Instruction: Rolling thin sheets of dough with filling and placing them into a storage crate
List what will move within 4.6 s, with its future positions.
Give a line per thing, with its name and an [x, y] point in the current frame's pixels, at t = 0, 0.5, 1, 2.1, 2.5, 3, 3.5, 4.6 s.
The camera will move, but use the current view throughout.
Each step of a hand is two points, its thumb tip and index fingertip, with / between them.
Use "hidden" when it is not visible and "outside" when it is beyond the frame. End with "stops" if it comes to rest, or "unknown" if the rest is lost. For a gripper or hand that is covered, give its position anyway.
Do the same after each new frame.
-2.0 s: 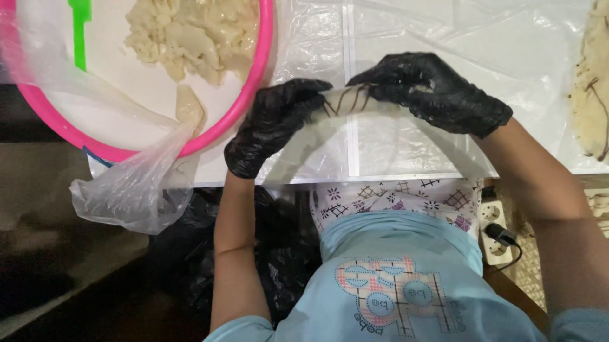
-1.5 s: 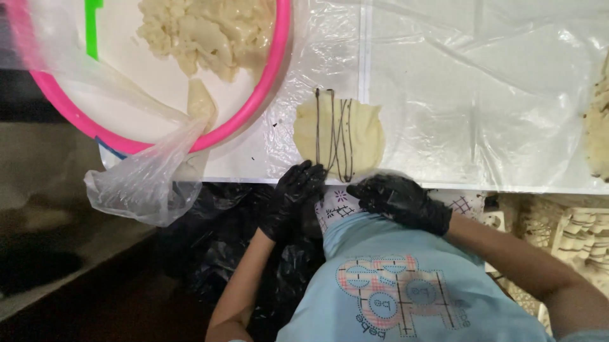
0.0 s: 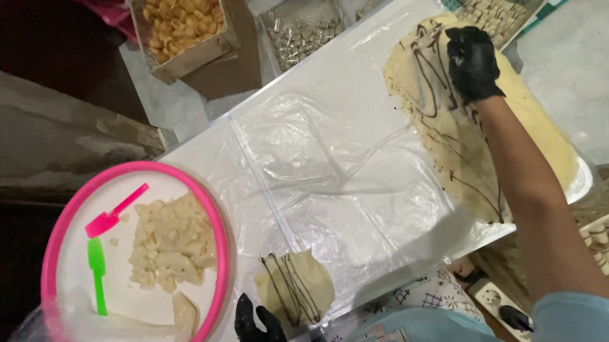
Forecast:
thin round dough sheet with chocolate stripes: [430, 71] [430, 71] [438, 70] [448, 84] [460, 101] [455, 170] [377, 234] [269, 245]
right hand: [450, 47]/[447, 34] [444, 33]/[448, 30] [446, 26]/[452, 36] [479, 68]/[467, 64] [496, 63]/[475, 63] [541, 162]/[495, 133] [418, 218]/[383, 200] [278, 261]/[264, 244]

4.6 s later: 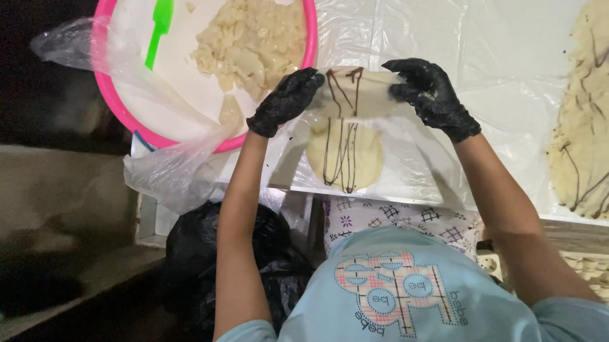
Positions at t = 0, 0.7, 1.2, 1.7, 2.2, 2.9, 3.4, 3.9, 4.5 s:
thin round dough sheet with chocolate stripes: [356, 93] [348, 144] [346, 145] [346, 143] [346, 142] [341, 135] stops
left hand: [298, 86]/[314, 75] [324, 179]/[330, 160] [320, 172]/[325, 157] [325, 170]/[330, 161] [328, 177]/[330, 169] [328, 203]/[330, 194] [336, 194]/[339, 181] [440, 159]/[449, 154] [458, 145]/[467, 108]
right hand: [393, 92]/[391, 67] [385, 179]/[380, 164] [361, 172]/[357, 161] [359, 170]/[364, 161] [366, 181]/[369, 171] [359, 217]/[354, 200] [365, 220]/[368, 200] [510, 157]/[519, 143] outside

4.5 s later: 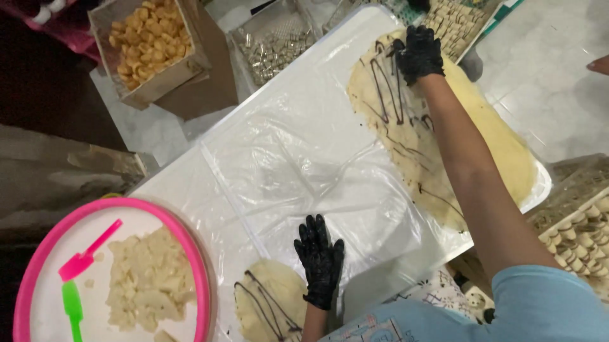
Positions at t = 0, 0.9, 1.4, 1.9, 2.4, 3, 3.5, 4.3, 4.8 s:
thin round dough sheet with chocolate stripes: [384, 85] [384, 85] [384, 85] [384, 85] [384, 85] [384, 85] [390, 82] [388, 88] [390, 149]
left hand: [340, 242]/[319, 217] [382, 60]/[370, 50] [356, 50]/[357, 40] [369, 60]/[368, 46] [353, 58]/[351, 45] [354, 54]/[352, 40] [363, 53]/[358, 38] [364, 70]/[375, 63] [369, 148]/[375, 135]
right hand: [394, 43]/[409, 27] [408, 45]/[400, 38] [402, 46]/[391, 31] [401, 32]/[391, 40] [409, 32]/[399, 45] [407, 14]/[399, 33] [390, 46]/[391, 43] [392, 68]/[381, 60] [404, 147]/[389, 143]

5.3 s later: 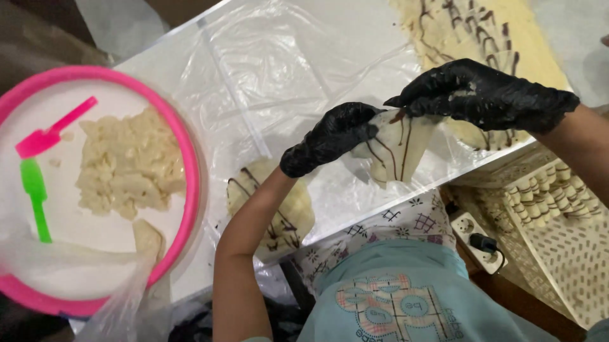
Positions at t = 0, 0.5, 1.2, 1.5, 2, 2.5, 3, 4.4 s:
thin round dough sheet with chocolate stripes: [395, 144] [286, 198] [265, 186] [257, 173] stops
left hand: [372, 130]/[379, 113] [241, 225]/[238, 195] [246, 220]/[248, 206] [260, 245]/[262, 232] [304, 175]/[304, 164] [422, 32]/[428, 17] outside outside
right hand: [424, 109]/[397, 111] [300, 198]/[280, 185] [276, 182]/[262, 186] [304, 223]/[285, 221] [355, 196]/[346, 184] [473, 17]/outside outside outside

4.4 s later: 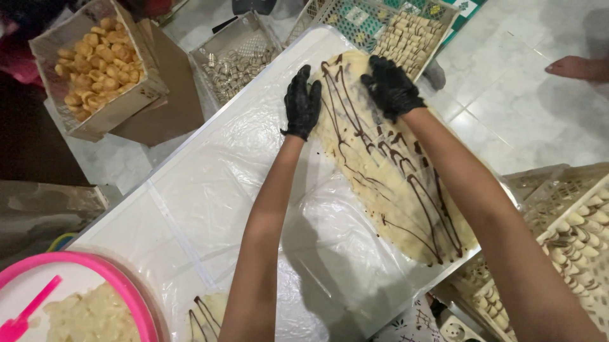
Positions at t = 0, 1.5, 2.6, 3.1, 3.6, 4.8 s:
left hand: [317, 80]/[310, 64] [304, 86]/[305, 73] [301, 86]/[303, 77] [301, 88]/[302, 76] [307, 91]/[307, 77] [311, 88]/[315, 79]
right hand: [364, 71]/[374, 50] [350, 75]/[366, 48] [352, 71]/[360, 60] [359, 59]/[365, 53] [365, 62]/[372, 56] [337, 95]/[344, 69]

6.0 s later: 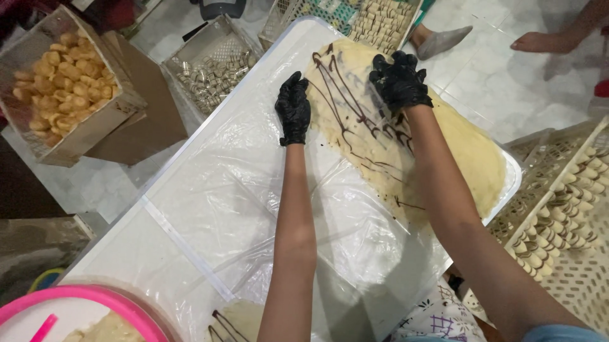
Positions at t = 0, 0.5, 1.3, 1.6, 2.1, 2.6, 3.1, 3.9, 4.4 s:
left hand: [301, 86]/[300, 74] [297, 87]/[296, 73] [302, 87]/[301, 72] [304, 83]/[303, 72] [373, 110]/[368, 91] [301, 112]/[301, 93] [287, 117]/[268, 111] [292, 114]/[275, 106] [341, 114]/[328, 98]
right hand: [372, 75]/[376, 59] [378, 64]/[373, 58] [377, 56]/[380, 55] [385, 65]/[384, 53] [399, 90]/[386, 66] [352, 101]/[352, 58] [336, 117]/[332, 69] [339, 125]/[337, 100] [343, 108]/[344, 88]

